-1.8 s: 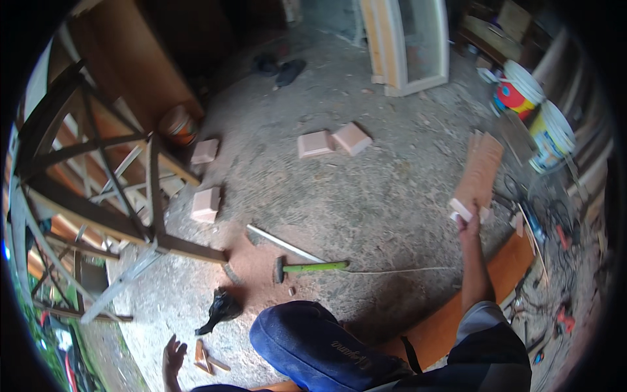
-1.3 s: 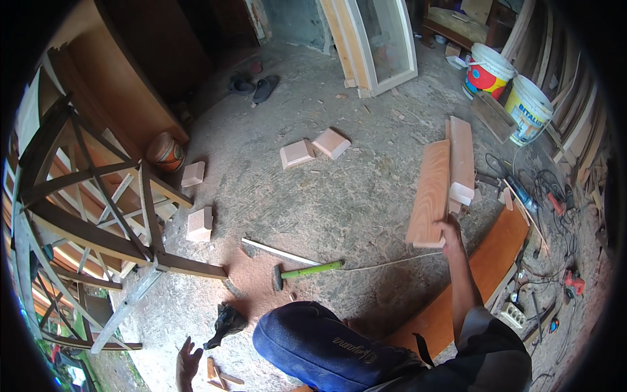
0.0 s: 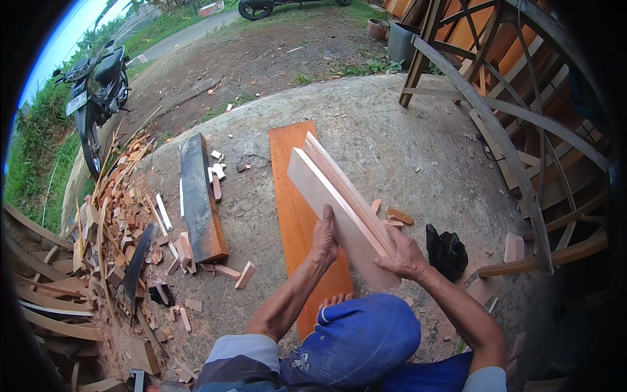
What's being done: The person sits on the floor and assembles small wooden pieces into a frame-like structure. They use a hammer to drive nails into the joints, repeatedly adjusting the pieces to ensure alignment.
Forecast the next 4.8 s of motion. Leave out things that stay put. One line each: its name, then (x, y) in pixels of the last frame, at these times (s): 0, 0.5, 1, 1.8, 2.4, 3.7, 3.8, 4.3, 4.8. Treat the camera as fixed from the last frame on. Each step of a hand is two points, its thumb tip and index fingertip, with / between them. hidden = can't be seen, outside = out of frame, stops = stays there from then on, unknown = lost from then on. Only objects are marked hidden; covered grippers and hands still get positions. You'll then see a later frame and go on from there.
long pale wooden plank: (338, 218) (263, 229) (244, 247) stops
long pale mitred wooden plank: (355, 196) (307, 215) (314, 213) stops
short bevelled wooden block: (514, 248) (514, 248) (514, 248) (514, 248) (500, 259) (459, 259) (406, 229) (258, 213) (258, 197)
left hand: (327, 207)/(337, 208) (250, 214)/(251, 218) (263, 226)/(249, 208) (351, 266)/(350, 238) (344, 273)/(342, 245) (402, 271)/(403, 245) (395, 250)/(396, 225) (253, 217)/(251, 211) (262, 204)/(254, 196)
right hand: (377, 261)/(383, 228) (326, 246)/(328, 243) (327, 248)/(330, 239) (488, 284)/(495, 283) (496, 246)/(516, 244) (452, 290)/(460, 235) (406, 266)/(419, 207) (313, 265)/(339, 229) (337, 267)/(350, 241)

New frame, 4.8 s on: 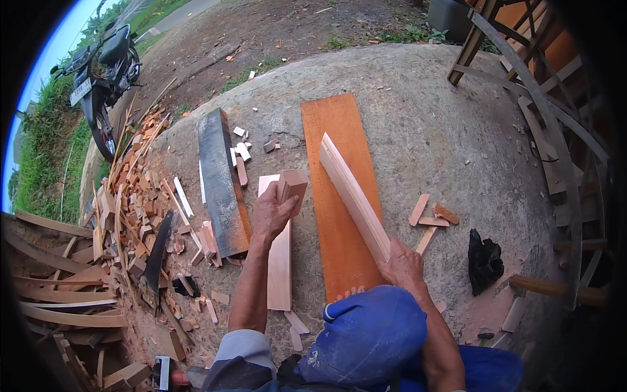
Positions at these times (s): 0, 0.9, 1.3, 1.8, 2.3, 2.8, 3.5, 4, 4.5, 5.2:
long pale mitred wooden plank: (358, 204) (371, 243) (369, 245) (369, 246) (366, 250) (364, 271) (364, 270) (363, 271) (351, 263) (353, 267)
short bevelled wooden block: (292, 189) (344, 202) (347, 202) (347, 202) (345, 200) (338, 197) (339, 196) (337, 196) (324, 202) (325, 200)
black plastic bag: (484, 262) (484, 262) (484, 262) (484, 262) (484, 262) (484, 262) (493, 283) (484, 285) (491, 283) (488, 257)
left hand: (297, 197)/(286, 186) (339, 212)/(353, 194) (340, 211)/(358, 195) (339, 213)/(358, 196) (353, 210)/(352, 196) (350, 198)/(345, 201) (351, 198)/(338, 204) (348, 200)/(342, 202) (338, 192)/(339, 190) (341, 195)/(338, 181)
right hand: (376, 267)/(392, 239) (373, 266)/(376, 225) (369, 268)/(377, 226) (368, 269)/(376, 229) (364, 269)/(373, 228) (405, 241)/(409, 232) (481, 282)/(488, 274) (476, 288)/(479, 277) (492, 291)/(492, 283) (486, 254)/(486, 249)

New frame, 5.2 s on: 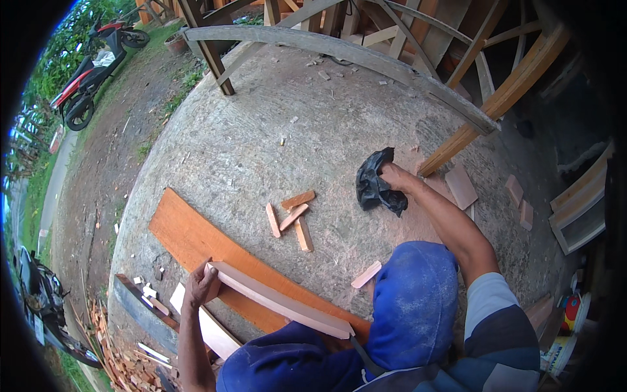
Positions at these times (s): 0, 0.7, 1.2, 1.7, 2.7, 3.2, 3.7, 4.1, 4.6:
short bevelled wooden block: (209, 281) (207, 285) (207, 285) (207, 285) (197, 252) (190, 253) (192, 253) (198, 254) (199, 253)
green-handled hammer: hidden hidden hidden hidden hidden hidden (459, 243) (421, 212) (323, 145)
black plastic bag: (378, 183) (382, 205) stops
small pink wood offcut: (273, 220) (310, 240) (338, 255) stops
thin pinkish-grey wood offcut: (293, 217) (305, 210) (359, 239) stops
small tan wood offcut: (303, 233) (307, 244) (343, 266) stops
left hand: (214, 268)/(210, 258) (317, 233)/(294, 205) (337, 249)/(326, 229) (321, 239)/(316, 226) (212, 261)/(206, 247) (186, 247)/(189, 242) (194, 251)/(193, 247) (210, 248)/(208, 246) (211, 241)/(210, 239)
right hand: (373, 183)/(373, 178) (372, 201)/(373, 198) (396, 191)/(393, 191) (401, 190)/(401, 194) (250, 211)/(252, 210) (200, 244)/(195, 231) (451, 203)/(451, 194) (467, 245)/(471, 236) (350, 155)/(339, 140)

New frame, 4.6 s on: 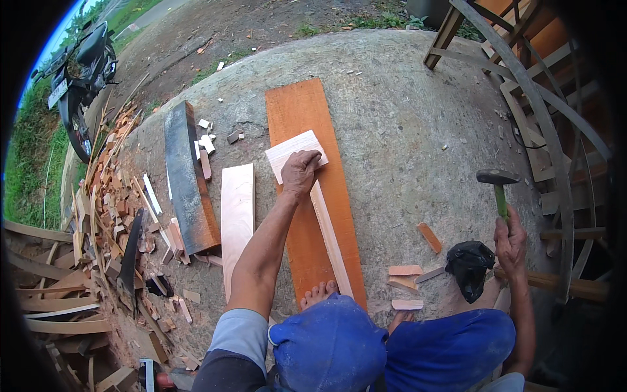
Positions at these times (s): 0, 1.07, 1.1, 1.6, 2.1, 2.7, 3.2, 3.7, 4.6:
green-handled hammer: (501, 199) (334, 163) (334, 163) (329, 157) (330, 156) (329, 156) (329, 160) (334, 156) (369, 212)
left hand: (318, 158)/(318, 154) (320, 164)/(321, 160) (320, 165)/(321, 161) (322, 162)/(322, 157) (323, 163)/(322, 157) (322, 163)/(320, 159) (323, 162)/(324, 159) (324, 161)/(324, 159) (301, 156)/(305, 148)
right hand: (500, 221)/(501, 203) (355, 197)/(344, 166) (355, 198)/(343, 166) (354, 192)/(341, 161) (356, 190)/(343, 160) (352, 193)/(340, 163) (359, 192)/(342, 162) (358, 187)/(350, 157) (399, 230)/(399, 229)

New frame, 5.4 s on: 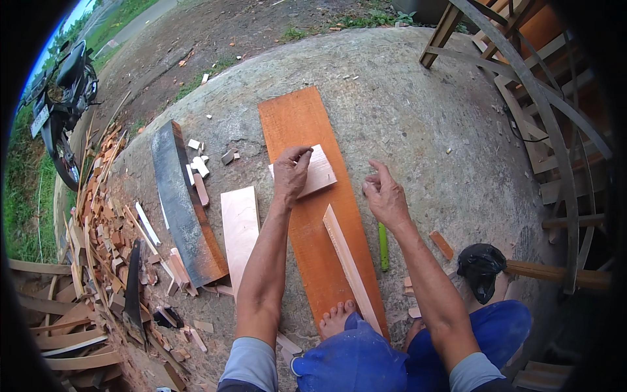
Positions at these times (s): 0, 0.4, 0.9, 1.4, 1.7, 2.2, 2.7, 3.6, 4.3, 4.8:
short bevelled wooden block: (306, 172) (304, 173) (303, 173) (303, 173) (303, 174) (303, 173) (302, 173) (306, 170) (305, 173) (289, 181)
green-handled hammer: (383, 240) (378, 219) (368, 163) (334, 149) (328, 146) (325, 150) (326, 155) (329, 156) (370, 171) (382, 216)
left hand: (311, 151)/(312, 149) (315, 150)/(312, 148) (315, 152)/(313, 148) (316, 153)/(315, 150) (316, 153)/(315, 150) (317, 154)/(316, 150) (319, 153)/(319, 149) (306, 165)/(297, 150) (320, 189)/(303, 153) (279, 194)/(291, 174)
right hand: (366, 186)/(372, 162) (375, 230)/(384, 214) (373, 191)/(375, 171) (359, 185)/(348, 152) (358, 183)/(343, 152) (358, 184)/(339, 153) (362, 188)/(342, 158) (359, 193)/(344, 162) (372, 197)/(378, 170) (336, 245)/(354, 211)

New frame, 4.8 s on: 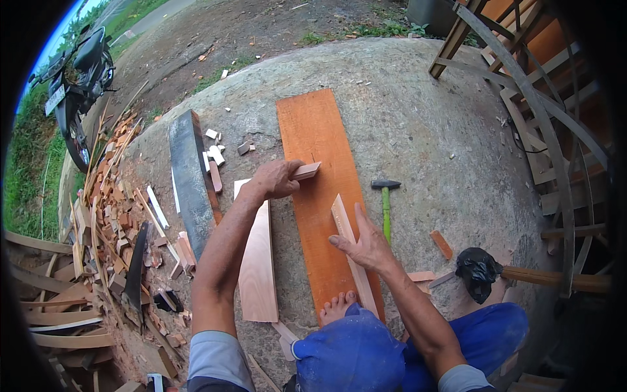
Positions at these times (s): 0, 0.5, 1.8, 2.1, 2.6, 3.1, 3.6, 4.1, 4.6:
long pale mitred wooden plank: (357, 265) (354, 253) (350, 262) (350, 262) (348, 245) (350, 247) (351, 249) (349, 237) (349, 244)
short bevelled wooden block: (302, 172) (316, 188) (313, 201) (312, 201) (319, 197) (319, 203) stops
small metal nail: (313, 157) (327, 172) hidden hidden hidden (325, 189) (326, 192) stops
left hand: (291, 185)/(303, 168) (305, 199)/(313, 184) (308, 210)/(314, 197) (308, 210)/(314, 196) (315, 209)/(325, 191) (305, 213)/(310, 203) (308, 214)/(309, 205) (313, 212)/(311, 206) (314, 214)/(311, 205)
right hand: (341, 236)/(360, 205) (340, 231)/(344, 198) (331, 236)/(338, 200) (329, 234)/(339, 205) (326, 233)/(342, 209) (327, 229)/(342, 205) (326, 230)/(343, 204) (375, 201)/(386, 192) (330, 229)/(339, 207)

